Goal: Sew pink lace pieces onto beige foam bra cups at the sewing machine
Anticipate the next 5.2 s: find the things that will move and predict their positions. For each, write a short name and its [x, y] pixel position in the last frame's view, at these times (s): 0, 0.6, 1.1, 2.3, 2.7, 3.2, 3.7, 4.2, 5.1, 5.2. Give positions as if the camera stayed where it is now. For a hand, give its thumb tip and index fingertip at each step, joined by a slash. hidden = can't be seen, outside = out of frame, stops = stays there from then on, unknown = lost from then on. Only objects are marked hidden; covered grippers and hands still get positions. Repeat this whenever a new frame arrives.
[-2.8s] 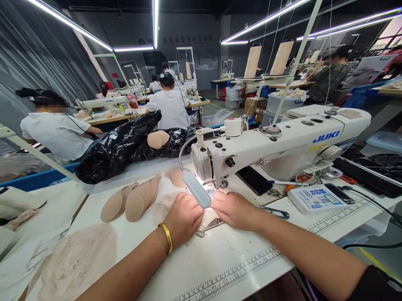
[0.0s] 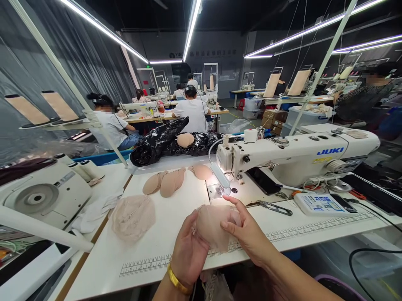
beige foam bra cup with pink lace: [215, 226] [218, 223] [218, 222] [226, 212] [226, 210] [225, 210] [224, 208] [226, 204] [223, 200] [223, 200]
left hand: [199, 209]/[205, 205] [206, 205]/[209, 203] [211, 202]/[212, 201] [215, 218]/[214, 219] [217, 214]/[216, 216] [218, 212]/[217, 215] [215, 212]/[216, 215] [216, 203]/[215, 207] [211, 195]/[213, 202] [211, 194]/[213, 201]

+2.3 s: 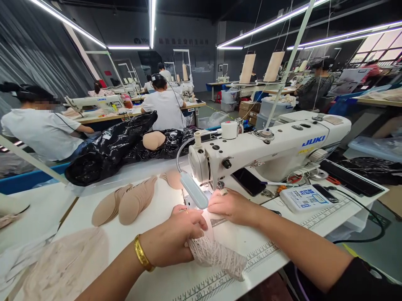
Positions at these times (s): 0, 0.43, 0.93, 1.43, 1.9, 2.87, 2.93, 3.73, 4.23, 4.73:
beige foam bra cup with pink lace: [209, 240] [209, 234] [208, 232] [207, 230] [209, 223] [205, 219] [205, 219] [210, 212] [204, 214] [203, 213]
left hand: [194, 254]/[192, 257] [197, 244]/[195, 250] [198, 240]/[197, 247] [194, 240]/[196, 246] [195, 226]/[194, 234] [188, 214]/[192, 224] [188, 213]/[192, 223] unknown

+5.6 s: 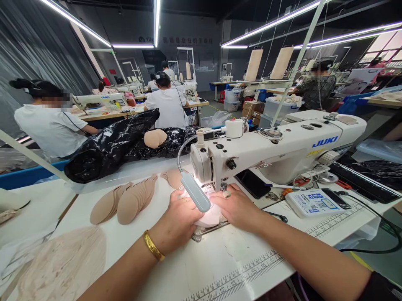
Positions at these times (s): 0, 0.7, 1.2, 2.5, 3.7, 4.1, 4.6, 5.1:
pink lace piece: [65, 264] [65, 264] [65, 264] [65, 264] outside outside outside [193, 299]

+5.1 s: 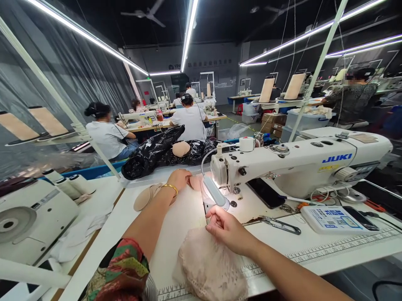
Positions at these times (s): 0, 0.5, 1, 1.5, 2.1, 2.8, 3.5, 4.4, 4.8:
pink lace piece: [210, 266] [211, 268] [206, 252] [207, 255] [214, 266] [235, 293] [193, 214] [195, 210] [195, 208]
beige foam bra cup: hidden hidden hidden hidden [172, 207] [217, 276] [201, 221] [209, 216] [209, 214]
left hand: [194, 178]/[192, 175] [191, 180]/[191, 176] [190, 177]/[188, 178] [195, 178]/[195, 176] [187, 189]/[183, 189] [220, 253]/[225, 228] [199, 233]/[206, 239] [217, 214]/[219, 221] [222, 216]/[220, 222]
right hand: [206, 228]/[207, 220] [207, 228]/[207, 222] [207, 228]/[206, 220] [208, 228]/[206, 220] [213, 210]/[213, 209] [231, 253]/[220, 230] [215, 226]/[214, 229] [232, 215]/[228, 219] [233, 214]/[231, 219]

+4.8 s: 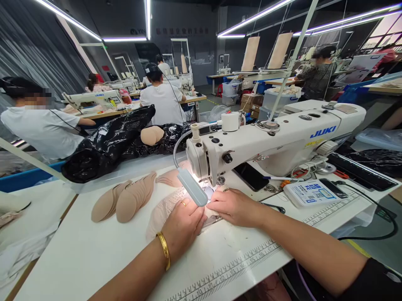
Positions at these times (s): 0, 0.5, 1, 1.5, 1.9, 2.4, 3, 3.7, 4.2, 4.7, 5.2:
pink lace piece: [170, 213] [169, 199] [169, 198] [168, 195] [172, 232] [153, 284] [183, 295] [185, 299] outside [221, 257] [229, 242]
beige foam bra cup: [190, 213] [201, 211] [201, 211] [196, 210] [175, 238] outside outside outside outside [209, 235] [215, 222]
left hand: [205, 214]/[203, 220] [200, 202]/[201, 206] [199, 202]/[200, 208] [190, 197]/[195, 203] [160, 246]/[168, 230] [152, 298]/[172, 274] [156, 268]/[175, 252] [164, 279]/[175, 260] outside [193, 249]/[210, 254] [201, 240]/[221, 241]
right hand: [218, 207]/[215, 213] [218, 203]/[215, 208] [220, 205]/[215, 210] [218, 204]/[214, 210] [188, 237]/[189, 210] outside/[189, 285] [197, 300]/[200, 236] [203, 284]/[202, 229] [220, 271]/[203, 253] [219, 207]/[215, 218] [221, 200]/[209, 206]

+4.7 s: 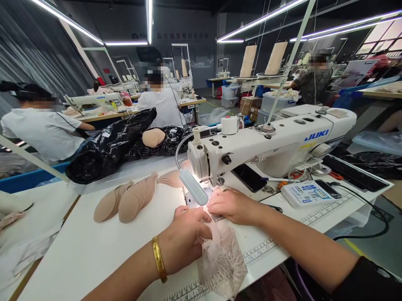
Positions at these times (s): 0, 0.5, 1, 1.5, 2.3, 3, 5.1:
pink lace piece: [221, 255] [229, 241] [230, 241] [220, 235] [211, 226] [208, 215] [199, 213]
beige foam bra cup: [210, 234] [215, 221] [215, 222] [210, 215] [204, 214] [204, 209] [198, 215]
left hand: [194, 248]/[210, 252] [202, 239]/[221, 240] [202, 238]/[222, 242] [203, 224]/[206, 233] [189, 221]/[196, 225] [188, 214]/[196, 216] [186, 216]/[201, 217]
right hand: [219, 207]/[215, 218] [221, 201]/[209, 206] [222, 199]/[211, 204] [223, 198]/[214, 202] [224, 204]/[226, 211] [222, 193]/[216, 197] [214, 202]/[209, 206]

